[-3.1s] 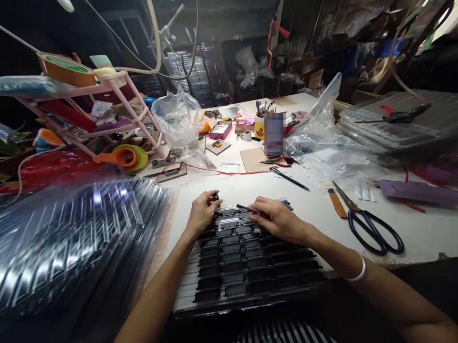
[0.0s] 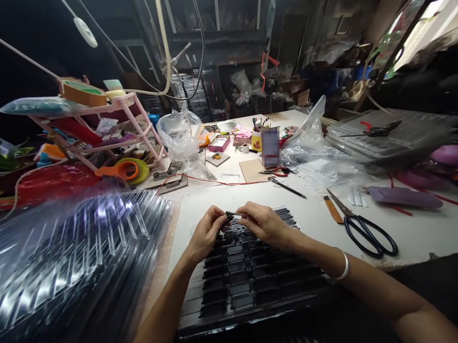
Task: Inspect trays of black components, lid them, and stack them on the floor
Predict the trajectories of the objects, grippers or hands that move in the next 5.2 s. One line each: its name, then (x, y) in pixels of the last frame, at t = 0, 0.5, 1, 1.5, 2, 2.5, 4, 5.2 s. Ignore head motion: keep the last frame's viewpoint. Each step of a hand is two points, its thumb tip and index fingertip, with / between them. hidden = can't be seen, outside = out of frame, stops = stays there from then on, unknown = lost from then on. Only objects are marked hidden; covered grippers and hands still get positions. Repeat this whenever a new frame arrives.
red-handled screwdriver: (243, 216) (240, 247) (245, 196) (211, 185) (281, 174) (335, 185) (311, 259) (215, 341)
small black component: (230, 216) (241, 226) (201, 205) (209, 208) (193, 210) (210, 229) hidden hidden
small black component: hidden hidden hidden hidden hidden hidden (199, 259) (203, 322)
left hand: (225, 215)/(225, 220) (237, 225)/(238, 230) (212, 206)/(207, 195) (212, 204)/(212, 203) (201, 215)/(197, 198) (208, 228)/(207, 224) (190, 257)/(195, 252) (202, 330)/(206, 311)
right hand: (241, 220)/(238, 220) (246, 228)/(246, 238) (239, 206)/(234, 206) (200, 195)/(201, 198) (276, 178)/(280, 198) (413, 116)/(326, 176) (305, 260)/(298, 263) (225, 326)/(215, 338)

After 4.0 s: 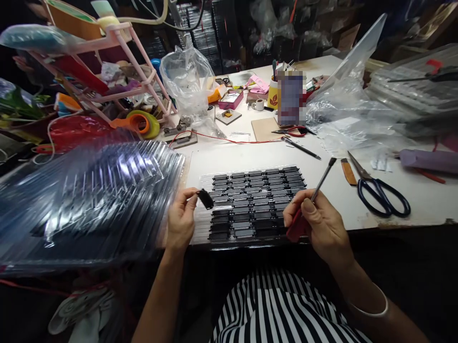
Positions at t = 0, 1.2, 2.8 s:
red-handled screwdriver: (312, 200) (217, 249) hidden
small black component: (205, 198) (208, 238) (212, 230)
left hand: (198, 195)/(202, 193) (208, 244)/(211, 232) (219, 239)/(223, 238)
right hand: (305, 201)/(297, 203) (225, 242)/(217, 248) (212, 252)/(208, 251)

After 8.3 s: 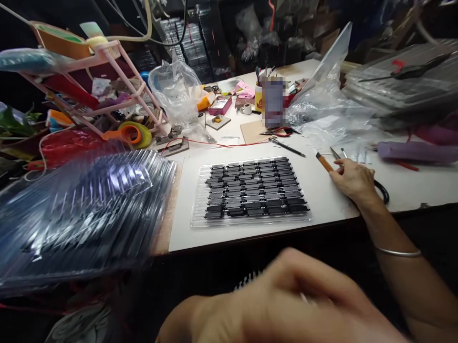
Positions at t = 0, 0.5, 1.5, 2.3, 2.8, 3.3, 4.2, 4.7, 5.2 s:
orange utility knife: (325, 163) (305, 168) (248, 178) (244, 178) (244, 178) (275, 163) (316, 173) (311, 168) (314, 170)
left hand: outside/(296, 281) (216, 187)/(211, 178) (235, 193)/(233, 179) (236, 194)/(233, 179) (237, 194)/(233, 179) (235, 193)/(234, 179) (223, 218)/(229, 208) (231, 210)/(236, 206) (219, 221)/(227, 207)
right hand: (330, 171)/(332, 165) (327, 164)/(313, 158) (247, 178)/(244, 176) (244, 175)/(241, 175) (244, 176)/(241, 178) (273, 163)/(268, 159) (348, 165)/(348, 162) (309, 180)/(307, 172) (316, 178)/(313, 172)

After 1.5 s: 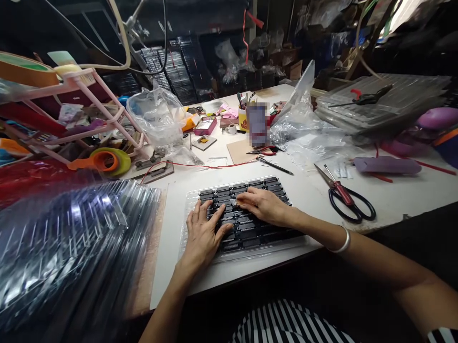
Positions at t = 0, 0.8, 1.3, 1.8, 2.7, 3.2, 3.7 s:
orange utility knife: (240, 202) (235, 202) (235, 202) (266, 186) (306, 191) (301, 186) (304, 188)
left hand: (227, 222)/(224, 206) (229, 223)/(225, 205) (229, 223)/(225, 205) (228, 222)/(225, 205) (217, 257)/(222, 244) (225, 245)/(230, 239) (212, 261)/(220, 245)
right hand: (239, 204)/(236, 201) (236, 201)/(233, 200) (236, 203)/(233, 203) (265, 188)/(259, 183) (334, 183)/(333, 179) (301, 200)/(298, 191) (308, 198)/(303, 192)

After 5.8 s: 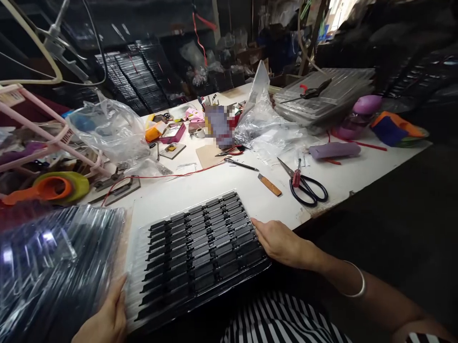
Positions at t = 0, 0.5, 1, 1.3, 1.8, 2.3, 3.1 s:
red-handled screwdriver: (297, 174) (297, 174) (297, 174) (297, 174) (297, 174) (297, 174) (315, 170)
small black component: (229, 196) (229, 196) (229, 196) (231, 197) (248, 223) (261, 224) (285, 216)
left hand: (125, 287)/(125, 276) (159, 253)/(159, 239) (228, 212)/(234, 203) (228, 210)/(229, 197) (251, 226)/(256, 220) (261, 229)/(266, 221) (288, 220)/(290, 209)
right hand: (257, 230)/(250, 232) (241, 198)/(238, 199) (242, 196)/(241, 199) (240, 195)/(240, 201) (261, 222)/(260, 225) (270, 225)/(272, 229) (310, 172)/(312, 154)

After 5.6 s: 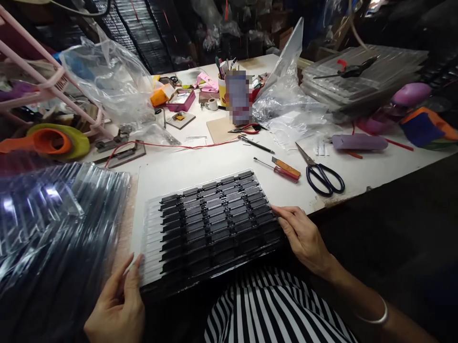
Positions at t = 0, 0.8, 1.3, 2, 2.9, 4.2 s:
clear tray of black components: (211, 227) (227, 240) (217, 228) (215, 222) (222, 227) (211, 226)
right hand: (283, 221)/(272, 207) (280, 191)/(266, 193) (273, 188)/(259, 183) (267, 187)/(258, 178) unknown

